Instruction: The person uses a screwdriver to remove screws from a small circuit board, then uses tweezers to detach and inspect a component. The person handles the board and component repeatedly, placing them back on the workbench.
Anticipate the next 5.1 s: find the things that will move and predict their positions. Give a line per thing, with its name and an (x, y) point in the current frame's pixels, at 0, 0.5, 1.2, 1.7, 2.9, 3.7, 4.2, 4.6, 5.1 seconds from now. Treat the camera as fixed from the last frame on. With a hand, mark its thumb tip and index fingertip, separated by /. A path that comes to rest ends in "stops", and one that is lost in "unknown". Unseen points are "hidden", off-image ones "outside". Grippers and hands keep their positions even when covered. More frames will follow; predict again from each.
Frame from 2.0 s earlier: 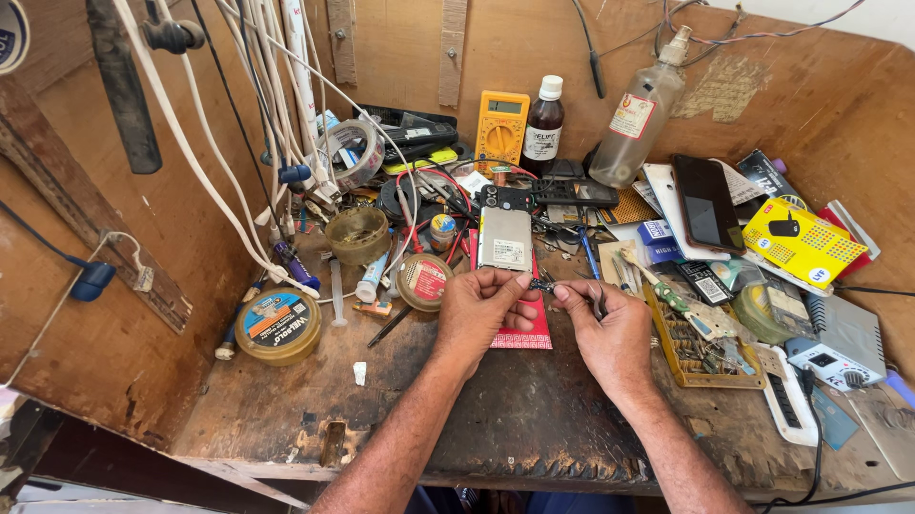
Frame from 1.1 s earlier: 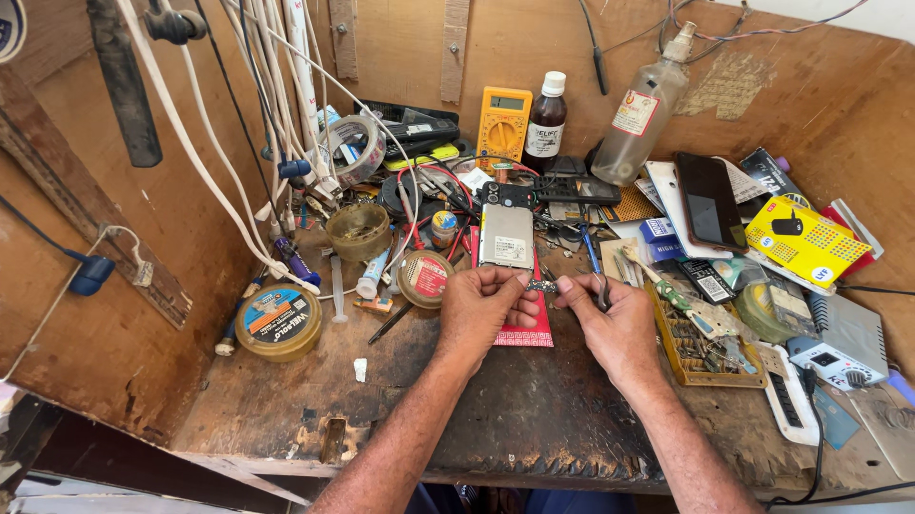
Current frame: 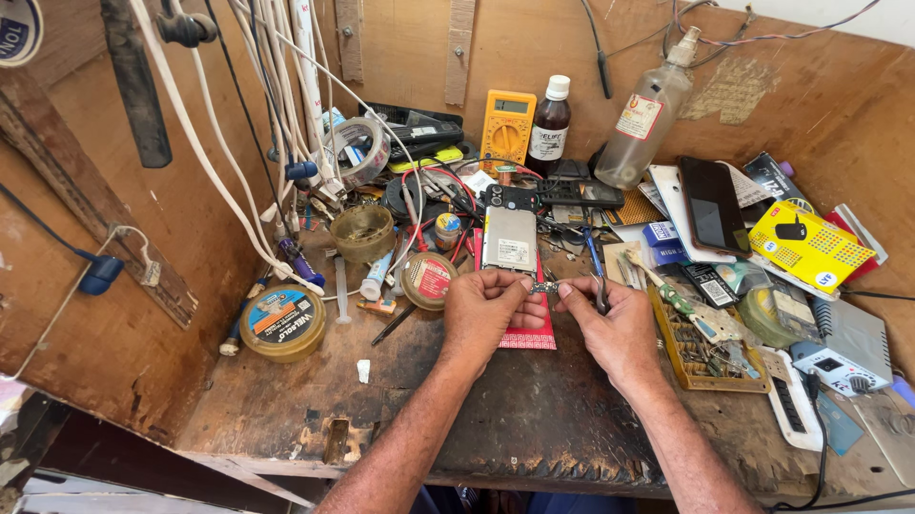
small circuit board: (545, 287) (544, 287) (510, 240) (502, 255) (495, 255) (513, 278) (510, 278) (508, 277) (505, 267)
opened smartphone with silver battery: (509, 234) (509, 234) (509, 234) (509, 234) (524, 260) (514, 286) (510, 276) (511, 271) (513, 269)
flat red card package: (526, 326) (526, 326) (526, 326) (526, 326) (526, 326) (526, 326) (531, 341) (580, 288) (572, 274)
metal tweezers: (600, 296) (603, 295) (571, 294) (557, 257) (588, 281) (560, 287) (564, 273) (577, 271) (582, 277)
left hand: (525, 280)/(530, 284) (525, 279)/(530, 285) (491, 234)/(493, 237) (485, 246)/(483, 256) (475, 247)/(477, 260) (495, 269)/(487, 278) (492, 269)/(483, 277) (490, 268)/(481, 276) (485, 262)/(481, 267)
right hand: (564, 289)/(562, 292) (565, 284)/(562, 295) (537, 302)/(560, 311) (537, 266)/(555, 274) (547, 273)/(560, 282) (530, 296)/(557, 314) (527, 280)/(543, 277) (532, 277)/(546, 291) (532, 283)/(542, 289)

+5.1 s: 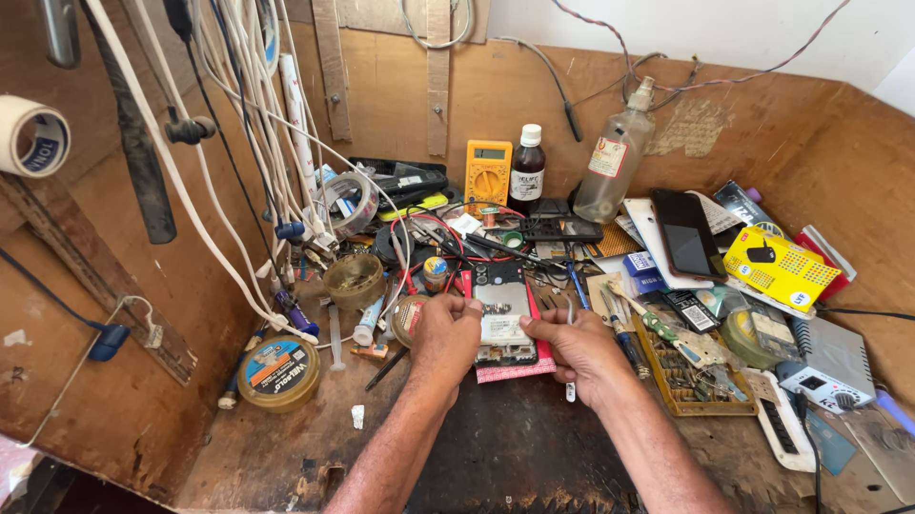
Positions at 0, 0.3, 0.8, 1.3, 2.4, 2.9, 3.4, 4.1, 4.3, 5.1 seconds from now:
small circuit board: (496, 308) (486, 290) (506, 336) (504, 339) (501, 345) (501, 344) (501, 344) (501, 344) (501, 344) (504, 358)
opened smartphone with silver battery: (503, 311) (530, 274) (541, 244) (539, 252) (532, 258) (529, 261) (531, 255) (530, 266) stops
flat red card package: (536, 328) (565, 299) (563, 263) (566, 259) (564, 258) (563, 258) (563, 252) (563, 264) stops
metal tweezers: (570, 314) (603, 291) (598, 266) (586, 259) hidden hidden hidden (595, 292) (593, 309) (612, 345)
left hand: (476, 305)/(473, 310) (467, 286)/(469, 294) (491, 327)/(492, 331) (489, 328)/(492, 331) (481, 340)/(486, 319) (469, 329)/(486, 307) (532, 312)/(501, 277) (518, 317)/(502, 278) (485, 326)/(486, 320) (494, 345)/(496, 341)
right hand: (523, 323)/(534, 327) (560, 289)/(563, 295) (558, 254)/(568, 261) (552, 264)/(567, 268) (544, 275)/(566, 277) (543, 278)/(567, 280) (542, 276)/(564, 280) (571, 295)/(585, 291) (591, 318)/(597, 297) (583, 341)/(585, 325)

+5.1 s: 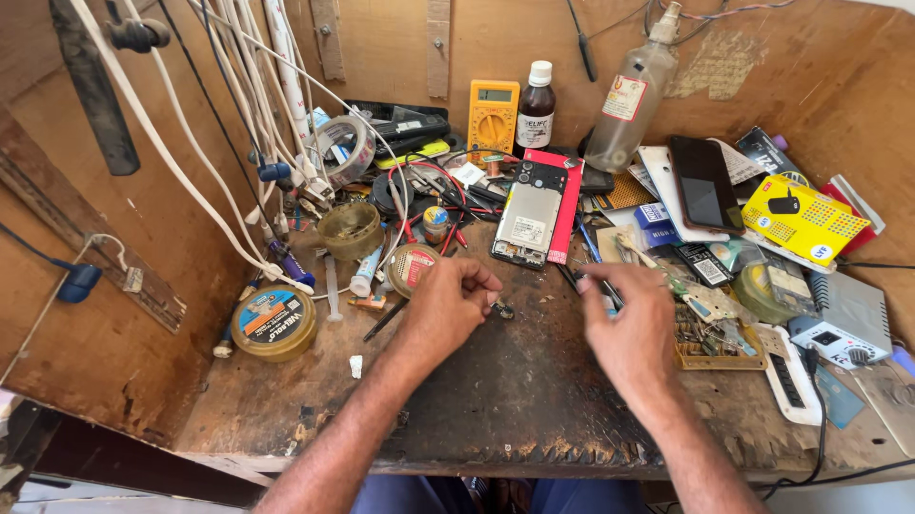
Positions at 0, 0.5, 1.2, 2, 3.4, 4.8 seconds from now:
right hand: (582, 290)/(585, 275) (524, 332)/(533, 309) (528, 330)/(534, 323) (526, 334)/(533, 327) (531, 327)/(539, 316) (535, 307)/(540, 307)

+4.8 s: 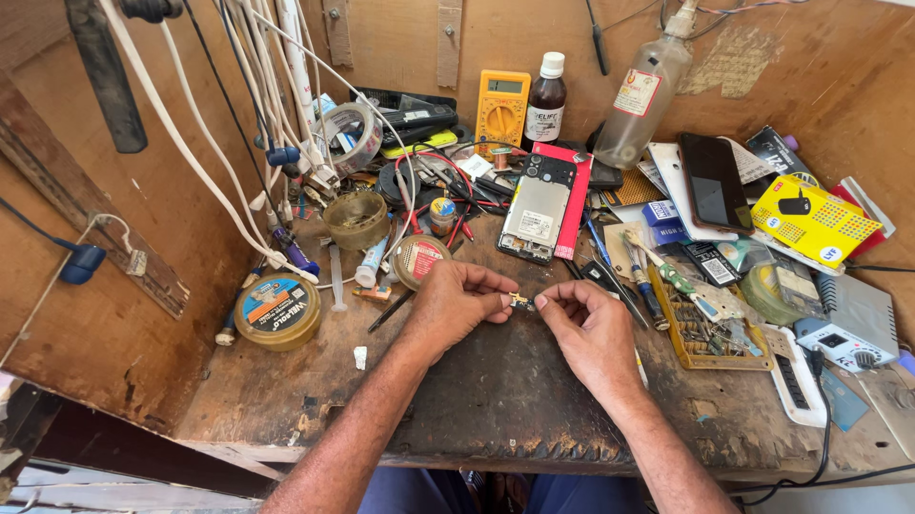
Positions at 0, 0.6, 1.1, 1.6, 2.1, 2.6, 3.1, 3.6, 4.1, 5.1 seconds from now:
left hand: (505, 302)/(511, 287) (505, 302)/(512, 289) (507, 302)/(513, 288) (509, 300)/(513, 286) (513, 298)/(516, 286) (510, 292)/(514, 281) (509, 290)/(512, 281) (505, 279)/(510, 268) stops
right hand: (542, 303)/(547, 303) (553, 295)/(552, 294) (544, 311)/(543, 302) (543, 314)/(543, 304) (541, 314)/(540, 305) (545, 313)/(543, 303) (539, 316)/(542, 302) (536, 313)/(541, 297) (528, 302)/(537, 284) (527, 299)/(536, 287)

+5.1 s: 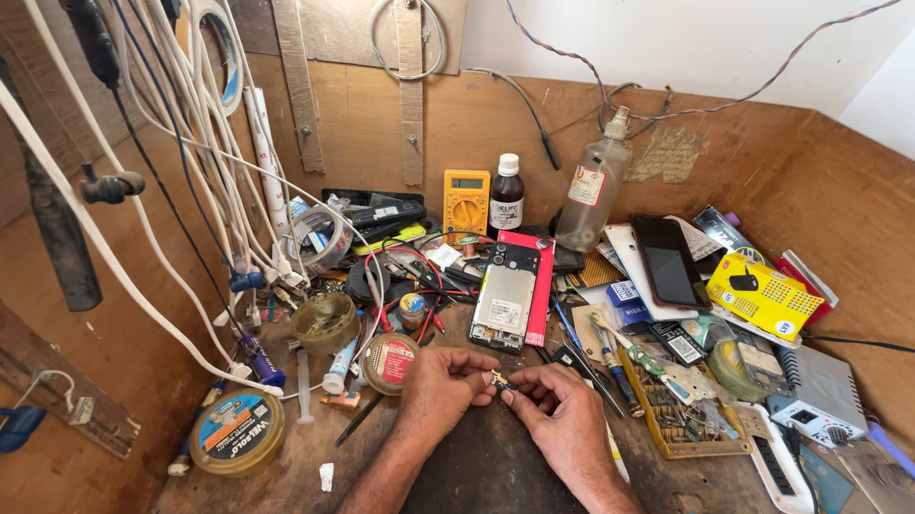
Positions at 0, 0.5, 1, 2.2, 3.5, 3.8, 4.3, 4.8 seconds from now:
right hand: (505, 398)/(513, 383) (510, 390)/(516, 386) (515, 389)/(521, 388) (521, 388)/(527, 389) (528, 383)/(530, 381) (531, 381)/(531, 380) (524, 388)/(525, 386) (518, 394)/(523, 395)

